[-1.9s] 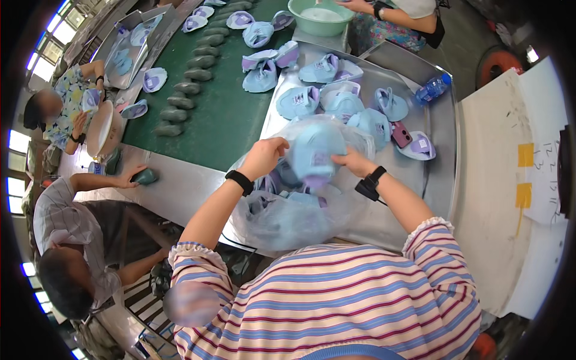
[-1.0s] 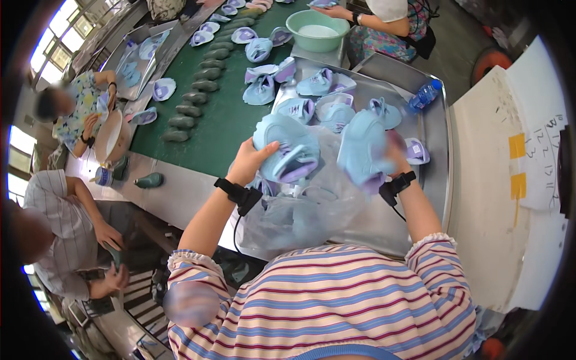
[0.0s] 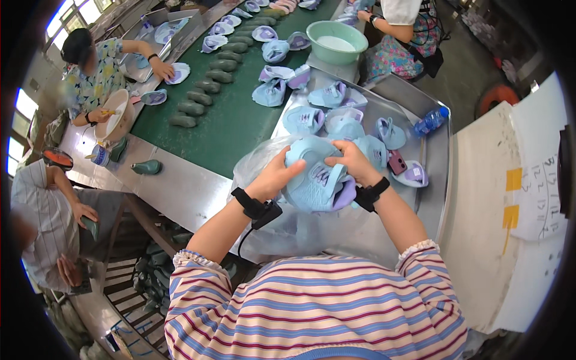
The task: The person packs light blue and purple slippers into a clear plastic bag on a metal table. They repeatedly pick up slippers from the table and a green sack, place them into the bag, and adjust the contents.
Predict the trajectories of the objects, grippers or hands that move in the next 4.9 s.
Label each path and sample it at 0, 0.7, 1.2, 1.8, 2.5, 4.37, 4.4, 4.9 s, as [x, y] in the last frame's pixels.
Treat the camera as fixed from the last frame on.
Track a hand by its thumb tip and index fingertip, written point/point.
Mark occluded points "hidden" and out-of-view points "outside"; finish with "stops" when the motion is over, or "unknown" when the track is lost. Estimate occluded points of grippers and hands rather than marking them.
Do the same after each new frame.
clear plastic bag: [284, 211] [284, 211] [294, 197] [294, 188] [294, 188] [265, 236] [259, 236] [286, 227]
blue and purple slipper: [319, 175] [145, 87] [184, 73] [184, 73] hidden hidden hidden hidden
blue and purple slipper: [295, 191] [138, 94] [167, 76] [167, 76] hidden hidden hidden hidden
blue and purple slipper: hidden hidden hidden [348, 168] [156, 86] [158, 109] stops
blue and purple slipper: hidden hidden hidden hidden hidden [281, 186] [286, 179] [291, 171]
left hand: [303, 160]/[303, 152] [150, 96]/[144, 95] [283, 183]/[282, 157] [331, 175]/[332, 169] [159, 102]/[156, 105] [235, 240]/[234, 214] [228, 244]/[231, 220] [254, 180]/[268, 176]
right hand: [327, 160]/[321, 151] [334, 185]/[330, 183] [328, 147]/[328, 137] [347, 151]/[333, 151] [326, 204]/[321, 200] [295, 187]/[292, 164] [301, 178]/[299, 158] [353, 161]/[346, 150]

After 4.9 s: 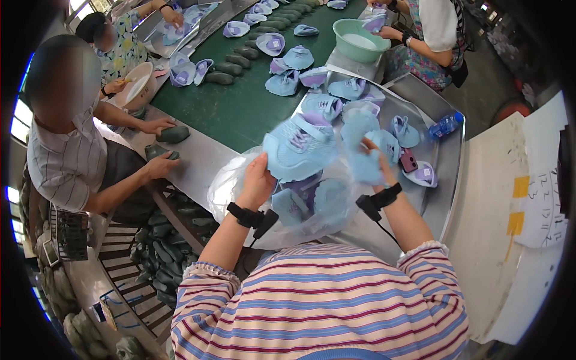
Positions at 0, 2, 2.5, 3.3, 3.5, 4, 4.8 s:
clear plastic bag: [288, 202] [288, 202] [300, 186] [299, 195] stops
blue and purple slipper: hidden [340, 168] [382, 151] [369, 149] [369, 149] hidden hidden
blue and purple slipper: hidden [318, 199] [318, 199] [308, 205] [326, 193] [437, 146] hidden
blue and purple slipper: hidden [263, 156] [269, 177] [268, 179] [269, 180] [296, 182] [327, 127]
left hand: [263, 154]/[277, 151] [272, 135]/[267, 138] [298, 145]/[301, 136] [257, 172]/[262, 155] [263, 170]/[268, 155] [280, 167]/[289, 157] [310, 134]/[301, 124]
right hand: [362, 148]/[356, 138] [349, 153]/[342, 154] [390, 143]/[380, 140] [315, 183]/[317, 183] [348, 172]/[347, 175] [447, 148]/[442, 144] [370, 166]/[369, 152]

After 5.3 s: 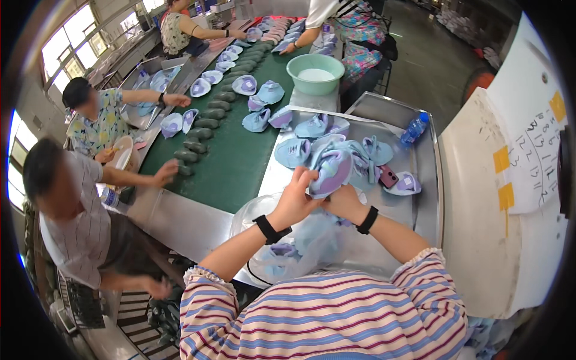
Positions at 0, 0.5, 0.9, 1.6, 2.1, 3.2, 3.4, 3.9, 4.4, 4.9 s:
clear plastic bag: [288, 238] [288, 238] [288, 238] [288, 238] [278, 230] [268, 228] [268, 228] [289, 225] [270, 237] [270, 237]
blue and purple slipper: [330, 171] [292, 153] [306, 191] [166, 140] [168, 147] stops
blue and purple slipper: [333, 220] [381, 179] [400, 149] stops
blue and purple slipper: hidden [339, 203] [339, 203] [339, 203] [339, 203] [339, 203] [339, 203] [339, 203] [296, 188] [266, 199]
blue and purple slipper: hidden hidden hidden hidden hidden [284, 205] [276, 170] [305, 132] stops
blue and purple slipper: hidden hidden hidden hidden hidden [338, 190] [353, 170] [367, 164] [347, 173] [343, 208]
left hand: [315, 196]/[313, 173] [272, 174]/[280, 175] [288, 198]/[285, 180] [170, 144]/[162, 152] [288, 249]/[288, 239] [264, 209]/[282, 207] [268, 184]/[279, 180] [322, 268]/[329, 258] [290, 205]/[291, 198] [250, 202]/[245, 206]
right hand: [318, 200]/[325, 190] [387, 161]/[384, 159] [320, 165]/[315, 169] [307, 192]/[304, 184] [316, 223]/[309, 207] [343, 203]/[359, 174] [360, 183]/[384, 163] [373, 169]/[393, 157] [317, 217]/[314, 203] [348, 188]/[337, 171]

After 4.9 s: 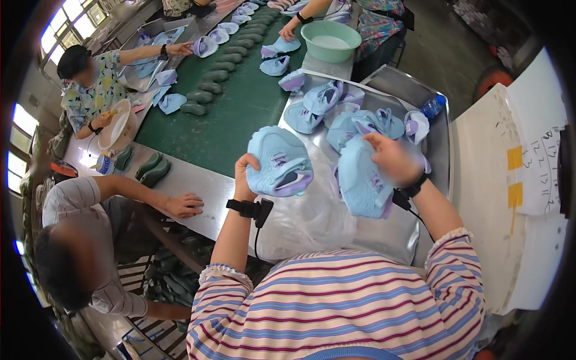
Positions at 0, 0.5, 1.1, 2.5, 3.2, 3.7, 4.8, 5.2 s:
clear plastic bag: [301, 216] [301, 216] [301, 216] [466, 275] [431, 354] outside [415, 359] outside
blue and purple slipper: [279, 162] [262, 143] [135, 101] hidden hidden hidden hidden hidden
blue and purple slipper: [364, 177] [351, 132] [337, 147] [337, 147] hidden hidden hidden hidden
blue and purple slipper: hidden [351, 182] [351, 182] [297, 195] hidden hidden hidden hidden
left hand: [264, 164]/[258, 168] [245, 145]/[242, 130] [165, 110]/[151, 106] [293, 190]/[277, 167] [348, 144]/[363, 138] outside [431, 350]/[446, 348] outside
right hand: [374, 157]/[362, 138] [366, 123]/[369, 114] [351, 180]/[346, 155] [478, 326]/[489, 324] unknown

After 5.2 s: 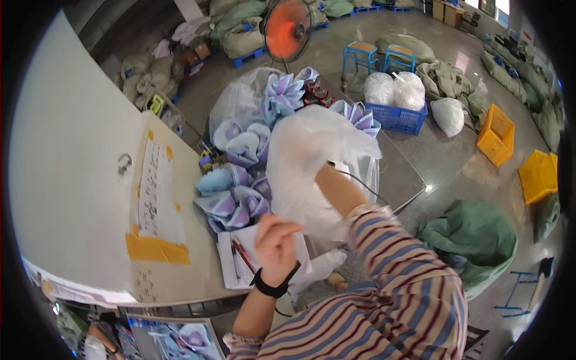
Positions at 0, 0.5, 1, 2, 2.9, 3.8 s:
clear plastic bag: [315, 166] [308, 178] stops
knotted clear bag of slippers: hidden hidden hidden [487, 253] [497, 249] [471, 222]
clear bag full of slippers: hidden hidden hidden [474, 262] [466, 267] [542, 191]
green sack: [470, 243] [470, 243] [470, 243] [506, 243] [476, 249] [476, 249]
left hand: [286, 229]/[295, 222] [282, 212]/[264, 197] [430, 248]/[431, 248] [489, 224]/[490, 222] [498, 239]/[498, 239] [489, 218]/[479, 217]
right hand: [295, 173]/[290, 165] [337, 216]/[324, 210] [428, 273]/[429, 273] [496, 295]/[501, 291] [455, 279]/[456, 277] [562, 192]/[560, 181]

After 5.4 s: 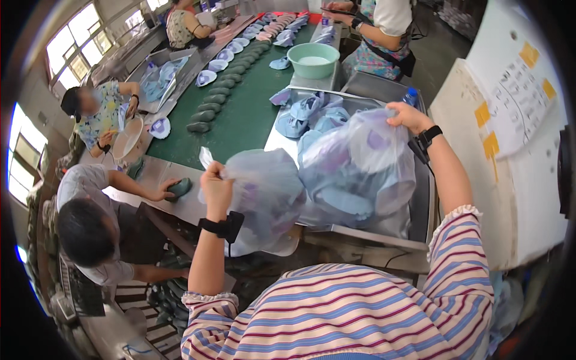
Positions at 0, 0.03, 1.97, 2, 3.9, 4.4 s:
knotted clear bag of slippers: [261, 198] [263, 198] [270, 178] [270, 178] [268, 185] [260, 188]
clear bag full of slippers: [358, 171] [358, 165] [381, 155] [382, 151] [355, 145] [355, 145]
left hand: [231, 173]/[225, 177] [236, 174]/[231, 177] [363, 169]/[356, 154] [365, 163]/[359, 149] [239, 165]/[238, 175] [209, 151]/[219, 162]
right hand: [387, 120]/[383, 109] [386, 114]/[382, 104] [397, 151]/[402, 139] [399, 144]/[402, 134] unknown

